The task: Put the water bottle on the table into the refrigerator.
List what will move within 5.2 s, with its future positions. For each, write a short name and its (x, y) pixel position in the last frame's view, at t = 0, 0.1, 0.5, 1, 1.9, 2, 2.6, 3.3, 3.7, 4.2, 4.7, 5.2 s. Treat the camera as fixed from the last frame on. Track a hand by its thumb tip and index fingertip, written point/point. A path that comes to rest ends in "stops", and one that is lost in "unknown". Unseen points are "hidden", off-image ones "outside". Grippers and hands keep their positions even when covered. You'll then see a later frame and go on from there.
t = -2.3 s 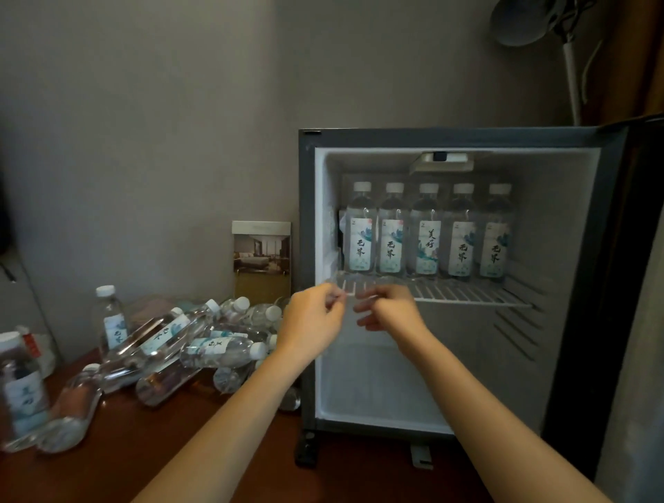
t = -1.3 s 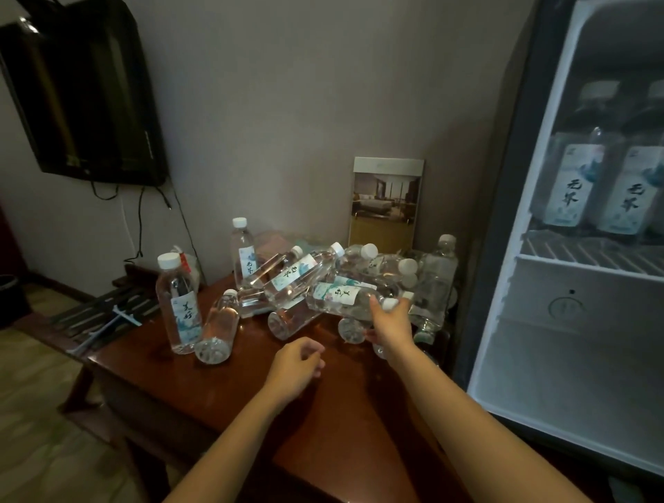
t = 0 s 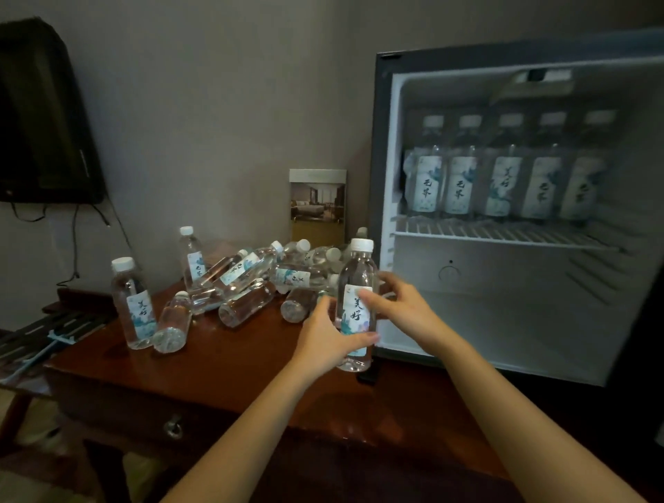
clear water bottle with white cap: (357, 306) (382, 304) (471, 306) (507, 299) (536, 282) stops
clear water bottle with white cap: (173, 324) (173, 324) (173, 324) (173, 324) (173, 324) (173, 324) (173, 324) (173, 324) (173, 324) (171, 316) (188, 344) (251, 357)
left hand: (379, 337)/(350, 304) (405, 337)/(373, 302) (498, 341)/(455, 305) (524, 330)/(489, 298) (549, 300)/(515, 282) (549, 299)/(515, 282) (517, 308)/(496, 284) (307, 351)/(315, 350) (187, 329)/(190, 321) (186, 328)/(155, 326) (200, 366)/(171, 359) (262, 384)/(251, 358)
right hand: (357, 287)/(360, 274) (379, 296)/(384, 278) (471, 305)/(481, 288) (519, 324)/(521, 303) (554, 291)/(537, 288) (549, 287)/(535, 284) (540, 303)/(523, 294) (365, 336)/(354, 341) (275, 328)/(269, 330) (224, 332)/(218, 336) (205, 346)/(206, 344) (250, 344)/(255, 346)

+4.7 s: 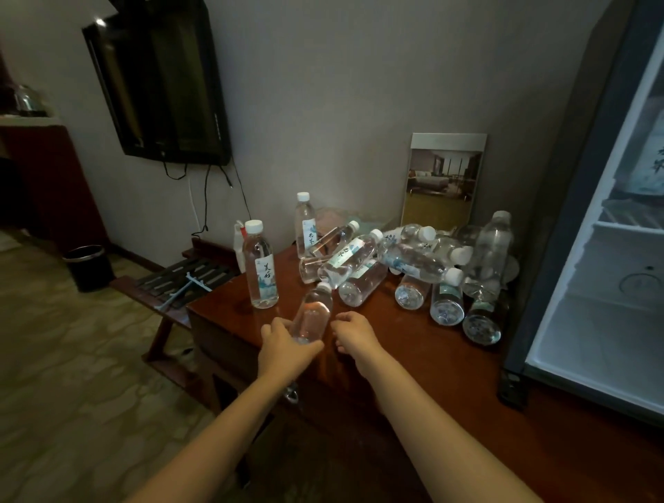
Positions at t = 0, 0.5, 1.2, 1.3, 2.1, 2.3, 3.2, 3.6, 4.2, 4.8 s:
clear water bottle with white cap: (311, 315) (378, 345) (401, 347) (408, 341) (487, 369) (551, 384) outside outside outside outside
left hand: (322, 340)/(295, 326) (390, 377)/(379, 346) (419, 394)/(387, 322) (420, 405)/(403, 322) (484, 407)/(480, 333) (509, 418)/(547, 335) outside outside outside outside
right hand: (328, 321)/(328, 319) (376, 329)/(378, 331) (392, 355)/(408, 335) (394, 365)/(412, 331) (475, 406)/(488, 324) (529, 415)/(542, 343) outside outside outside outside

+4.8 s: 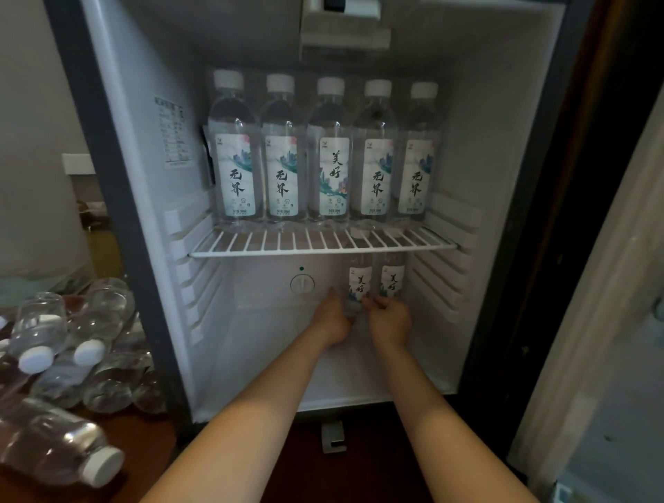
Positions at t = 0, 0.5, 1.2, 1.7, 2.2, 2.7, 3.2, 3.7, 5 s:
clear water bottle with white cap: (52, 443) (52, 443) (34, 446) (2, 441) (16, 466) (94, 454) (251, 359) (314, 303) (326, 286)
left hand: (364, 312)/(348, 295) (220, 409)/(223, 411) (32, 494)/(38, 411) (52, 465)/(11, 401) (23, 481)/(38, 439) (75, 471)/(77, 422) (259, 400)/(233, 343) (317, 329)/(298, 291) (308, 325)/(300, 306)
right hand: (365, 296)/(370, 297) (258, 370)/(254, 411) (40, 492)/(99, 432) outside (33, 459)/(33, 405) (92, 498)/(102, 447) (254, 390)/(257, 348) (317, 323)/(326, 298) (322, 303)/(318, 323)

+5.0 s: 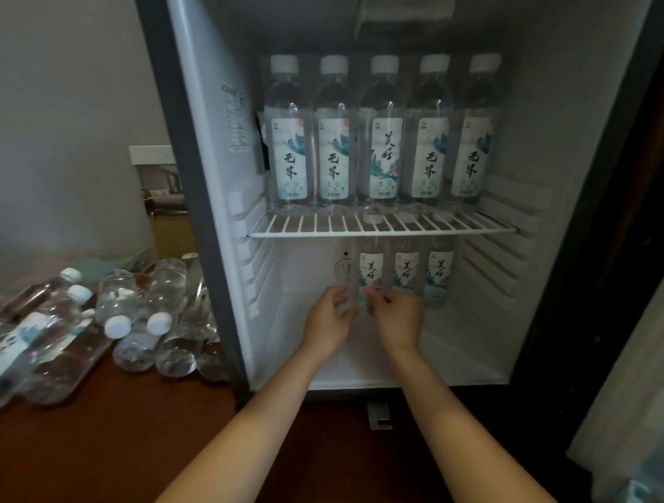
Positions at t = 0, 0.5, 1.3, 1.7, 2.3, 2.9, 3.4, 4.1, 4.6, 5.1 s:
clear water bottle with white cap: (197, 299) (197, 299) (200, 278) (197, 287) (114, 321) (211, 356) (345, 316) (343, 289) (337, 278) (338, 272)
left hand: (355, 308)/(346, 289) (141, 407)/(154, 408) (165, 304)/(174, 292) (178, 284)/(188, 290) (118, 367)/(102, 333) (218, 424)/(196, 356) (348, 359)/(325, 308) (344, 322)/(333, 277) (338, 305)/(318, 263) (335, 300)/(319, 262)
right hand: (369, 287)/(365, 306) (203, 387)/(202, 407) (201, 300)/(233, 289) (184, 311)/(201, 287) (123, 359)/(138, 305) (219, 414)/(228, 345) (348, 348)/(352, 306) (346, 301)/(350, 272) (339, 289)/(349, 284) (342, 283)/(351, 284)

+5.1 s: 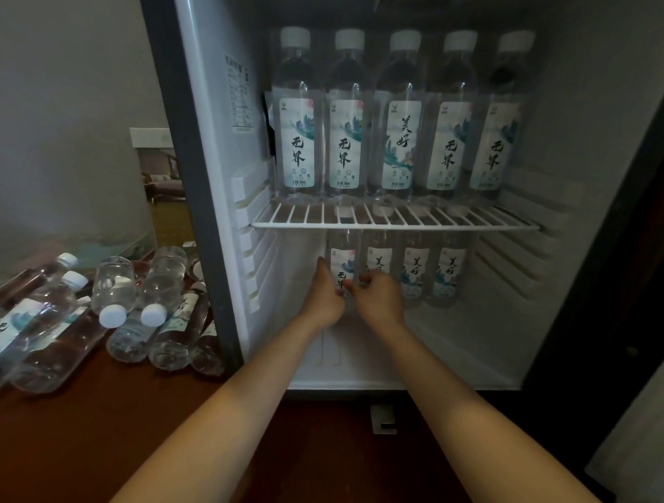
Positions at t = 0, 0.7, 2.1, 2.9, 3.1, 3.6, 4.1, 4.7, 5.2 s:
clear water bottle with white cap: (162, 285) (162, 285) (157, 287) (116, 294) (92, 299) (118, 371) (294, 367) (317, 306) (311, 274)
left hand: (338, 296)/(322, 256) (338, 307)/(316, 265) (97, 329)/(103, 303) (127, 333)/(92, 284) (121, 358)/(104, 305) (115, 395)/(114, 355) (288, 422)/(279, 340) (346, 338)/(297, 278) (323, 300)/(288, 269)
right hand: (346, 279)/(355, 280) (359, 298)/(353, 299) (130, 328)/(142, 307) (79, 269)/(96, 249) (20, 249)/(60, 227) (88, 328)/(128, 312) (308, 343)/(296, 326) (323, 304)/(320, 279) (313, 282)/(313, 273)

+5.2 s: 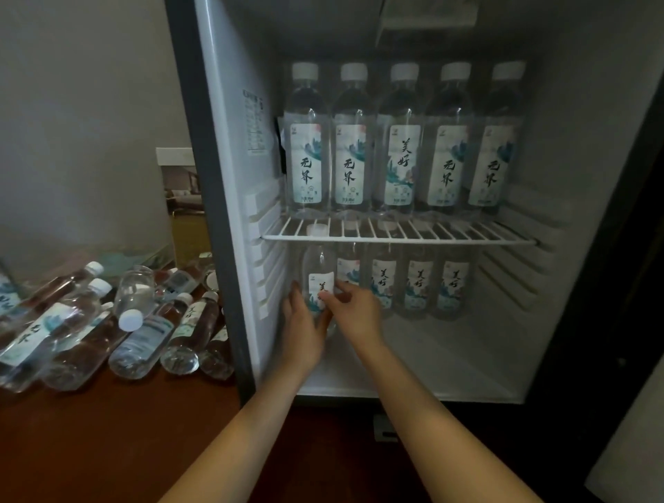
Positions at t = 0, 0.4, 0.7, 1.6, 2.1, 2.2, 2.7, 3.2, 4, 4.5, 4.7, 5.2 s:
clear water bottle with white cap: (191, 335) (191, 335) (191, 335) (191, 335) (187, 334) (190, 332) (194, 333) (175, 380) (165, 387) (173, 384) (183, 394) (277, 359)
left hand: (330, 309)/(297, 278) (323, 291)/(296, 269) (322, 285)/(304, 271) (239, 379)/(248, 370) (171, 369)/(161, 348) (179, 358)/(174, 335) (176, 369)/(172, 329) (141, 398)/(144, 399) (132, 431)/(133, 389) (147, 478)/(107, 384) (159, 489)/(107, 394) (281, 451)/(224, 359)
right hand: (320, 291)/(321, 283) (324, 288)/(320, 296) (327, 294)/(318, 302) (300, 350)/(279, 348) (177, 355)/(185, 337) (171, 346)/(172, 326) (171, 352)/(184, 332) (152, 385)/(154, 385) (139, 428)/(170, 383) (152, 468)/(165, 404) (156, 453)/(169, 405) (269, 418)/(279, 355)

